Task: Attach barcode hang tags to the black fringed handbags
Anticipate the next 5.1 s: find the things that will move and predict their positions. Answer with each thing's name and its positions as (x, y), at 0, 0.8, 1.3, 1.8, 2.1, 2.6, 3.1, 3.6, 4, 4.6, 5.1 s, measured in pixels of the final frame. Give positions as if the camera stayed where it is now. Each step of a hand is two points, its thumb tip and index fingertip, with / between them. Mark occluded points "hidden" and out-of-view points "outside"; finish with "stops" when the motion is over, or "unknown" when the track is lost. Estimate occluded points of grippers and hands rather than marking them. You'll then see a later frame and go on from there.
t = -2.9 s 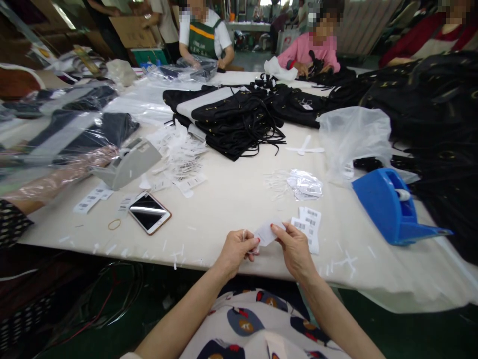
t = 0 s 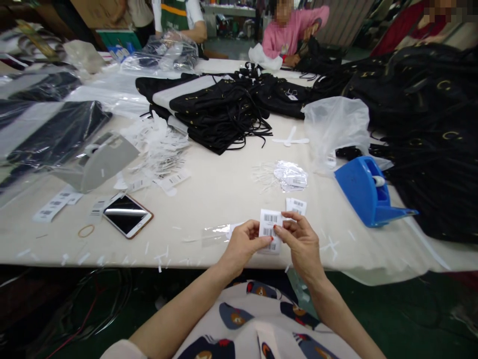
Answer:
short barcode sticker sheet: (270, 230) (262, 237) (272, 233) (285, 228) (286, 238) (267, 227) (269, 226) (275, 224) stops
single barcode sticker: hidden hidden hidden (304, 246) (292, 253) (266, 227) (254, 219) (256, 228) (259, 229) (251, 224) (252, 224)
left hand: (271, 238)/(268, 231) (269, 237)/(269, 242) (272, 238)/(272, 239) (276, 228)/(276, 214) (286, 232)/(285, 242) (259, 218)/(259, 221) (249, 215)/(249, 217) (250, 221)/(248, 222) (253, 224)/(251, 223) (244, 226)/(244, 223) (231, 235)/(231, 219)
right hand: (280, 227)/(283, 215) (268, 235)/(264, 233) (296, 223)/(291, 215) (315, 247)/(308, 212) (292, 245)/(282, 215) (286, 225)/(275, 221) (275, 227)/(273, 230) (326, 261)/(327, 265) (324, 259)/(335, 259) (276, 238)/(273, 237) (257, 223)/(258, 227)

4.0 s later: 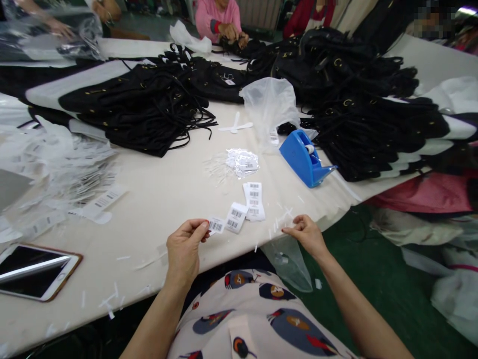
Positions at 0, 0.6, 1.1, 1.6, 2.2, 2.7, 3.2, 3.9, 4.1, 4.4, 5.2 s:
white hang tag in clear sleeve: (180, 241) (180, 241) (185, 239) (188, 238) (189, 238) (190, 237) (183, 240) (187, 240) stops
single barcode sticker: (216, 225) (206, 224) (210, 223) (201, 233) stops
left hand: (207, 223)/(207, 223) (198, 230)/(200, 225) (188, 243)/(185, 226) (195, 248)/(190, 229) (195, 248)/(193, 233) (194, 249)/(198, 237) (193, 248)/(198, 236) (193, 249)/(196, 236) (188, 246)/(184, 230) (186, 244)/(178, 235) (190, 244)/(186, 244)
right hand: (283, 228)/(291, 225) (233, 229)/(233, 228) (213, 220)/(217, 223) (206, 228)/(209, 233) (205, 229)/(208, 233) (206, 228)/(209, 232) (199, 247)/(196, 234) (206, 237)/(201, 225) (207, 233)/(205, 226) (207, 233)/(206, 224) (203, 235)/(207, 224)

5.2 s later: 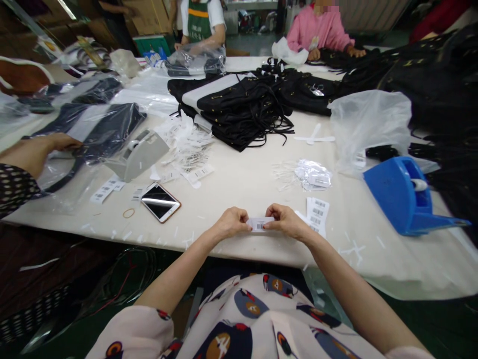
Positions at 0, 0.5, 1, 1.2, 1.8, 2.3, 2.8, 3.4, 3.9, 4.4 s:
white hang tag in clear sleeve: (258, 224) (264, 225) (264, 228) (264, 228) (264, 228) (262, 222) (261, 225) (288, 205) hidden hidden
single barcode sticker: (260, 225) (266, 226) (267, 228) (268, 228) (265, 228) (265, 221) (277, 214) (292, 204) hidden hidden
left hand: (251, 229)/(247, 227) (256, 232)/(254, 228) (257, 236)/(253, 232) (256, 235)/(253, 232) (262, 232)/(259, 228) (265, 225)/(261, 221) (270, 225)/(268, 221) (274, 206)/(268, 203) (251, 217)/(251, 213) (303, 233)/(295, 213)
right hand: (264, 226)/(269, 219) (269, 226)/(273, 219) (263, 231)/(264, 216) (263, 234)/(263, 214) (271, 224)/(273, 220) (274, 218)/(273, 216) (271, 220)/(272, 217) (301, 201)/(303, 198) (332, 197)/(333, 194) (318, 226)/(328, 219)

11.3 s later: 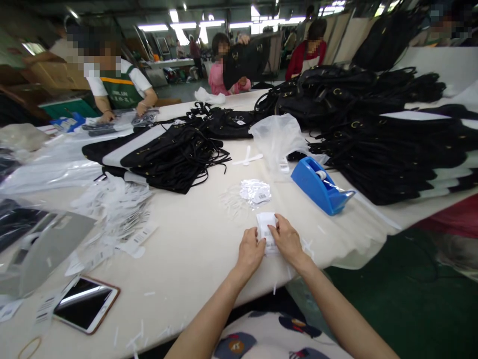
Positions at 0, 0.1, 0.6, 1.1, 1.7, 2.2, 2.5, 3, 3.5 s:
short barcode sticker sheet: (266, 227) (267, 228) (269, 229) (273, 230) (284, 219) (296, 191) (291, 169) hidden hidden
stack of long barcode sticker strips: (269, 239) (270, 241) (273, 242) (277, 240) (290, 226) (299, 194) (291, 172) hidden hidden
left hand: (263, 240)/(260, 231) (264, 238)/(263, 232) (262, 235)/(265, 234) (268, 226)/(266, 224) (286, 205)/(278, 199) (281, 177)/(283, 172) (276, 169)/(286, 163) (273, 171)/(279, 160) (269, 173)/(276, 159)
right hand: (273, 226)/(274, 217) (274, 226)/(277, 220) (271, 228)/(274, 229) (275, 225)/(273, 225) (287, 220)/(282, 217) (298, 189)/(295, 187) (293, 170)/(292, 167) unknown

